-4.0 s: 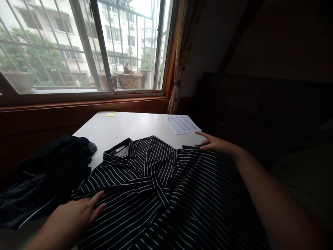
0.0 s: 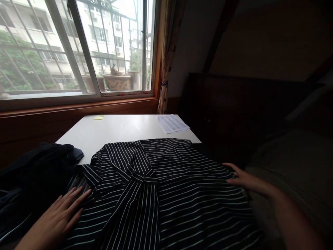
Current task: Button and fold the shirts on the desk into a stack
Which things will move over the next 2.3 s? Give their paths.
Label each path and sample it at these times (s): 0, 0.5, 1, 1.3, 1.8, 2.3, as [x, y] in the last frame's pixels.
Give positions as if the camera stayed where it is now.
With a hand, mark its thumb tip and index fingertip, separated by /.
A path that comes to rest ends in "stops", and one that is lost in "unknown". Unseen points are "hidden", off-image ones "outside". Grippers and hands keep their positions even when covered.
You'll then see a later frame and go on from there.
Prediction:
black shirt with white stripes: [161, 187] [160, 185] [159, 181] [159, 179] [159, 179] [159, 176]
left hand: [81, 210]/[89, 192] [99, 161]/[100, 156] [104, 158]/[105, 152] [103, 153]/[107, 148] [117, 142]/[117, 139] [118, 138]/[117, 139]
right hand: [226, 179]/[220, 164] [197, 144]/[199, 147] unknown

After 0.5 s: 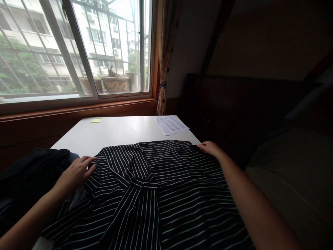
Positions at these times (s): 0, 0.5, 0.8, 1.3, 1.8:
black shirt with white stripes: [160, 189] [159, 184] [160, 183] [159, 183] [159, 179]
left hand: [96, 166]/[98, 161] [102, 162]/[103, 156] [101, 157]/[105, 152] [116, 145]/[115, 142] [117, 141]/[116, 142]

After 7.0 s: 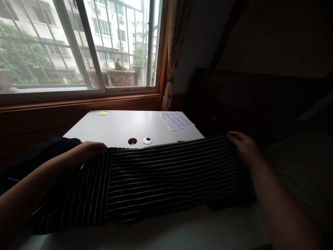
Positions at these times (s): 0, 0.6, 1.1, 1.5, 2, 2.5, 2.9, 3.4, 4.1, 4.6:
black shirt with white stripes: [153, 182] [152, 178] [150, 177] [152, 177] [152, 176] [153, 177] [152, 176] [151, 175] [149, 177] [151, 178]
left hand: [106, 152]/[107, 153] [114, 155]/[112, 156] [112, 152]/[110, 154] [123, 156]/[126, 147] [130, 164]/[133, 152] [114, 158]/[116, 148] [127, 194]/[134, 177] [155, 199]/[160, 180] [108, 180]/[109, 166] [150, 167]/[151, 155]

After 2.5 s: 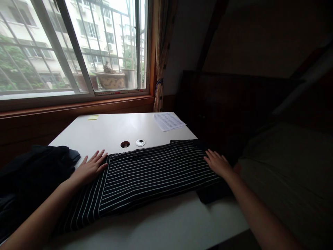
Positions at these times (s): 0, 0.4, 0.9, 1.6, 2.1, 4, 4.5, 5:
left hand: [106, 164]/[108, 153] [122, 199]/[128, 180] [149, 200]/[154, 181] [100, 187]/[102, 172] [143, 169]/[144, 157] [84, 201]/[91, 189] unknown
right hand: [206, 158]/[206, 152] [215, 163]/[219, 159] [159, 170]/[158, 161] [165, 178]/[165, 164] [165, 177]/[165, 163] [221, 167]/[231, 164] [221, 168]/[224, 166] unknown

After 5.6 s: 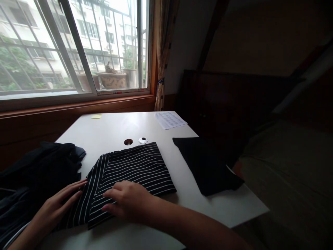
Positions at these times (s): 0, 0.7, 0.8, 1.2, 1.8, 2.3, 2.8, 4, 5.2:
black shirt with white stripes: [129, 178] [131, 185] [142, 182] [148, 178] [148, 177] [148, 176] [144, 176] [143, 178] [142, 187]
left hand: [80, 194]/[86, 182] [86, 200]/[94, 186] [92, 200]/[100, 187] [128, 163]/[129, 158] [137, 152]/[138, 152] [136, 145]/[134, 147] [124, 144]/[123, 143] [134, 225]/[142, 195] unknown
right hand: [104, 211]/[105, 194] [172, 163]/[167, 151] [178, 159]/[173, 149] [157, 205]/[152, 192] [154, 196]/[151, 193] [153, 195]/[152, 191] [128, 209]/[129, 204] [186, 180]/[182, 171] [194, 183]/[187, 182]

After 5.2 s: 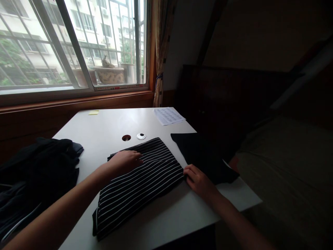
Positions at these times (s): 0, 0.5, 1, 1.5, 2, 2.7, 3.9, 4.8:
black shirt with white stripes: [139, 181] [143, 177] [144, 176] [141, 179] [140, 179] [137, 179] stops
right hand: [190, 176]/[183, 175] [189, 176]/[183, 176] [189, 179]/[184, 179] [163, 192]/[156, 176] [172, 204]/[162, 187] [173, 206]/[162, 188] [170, 187]/[161, 175] [168, 167]/[169, 156]

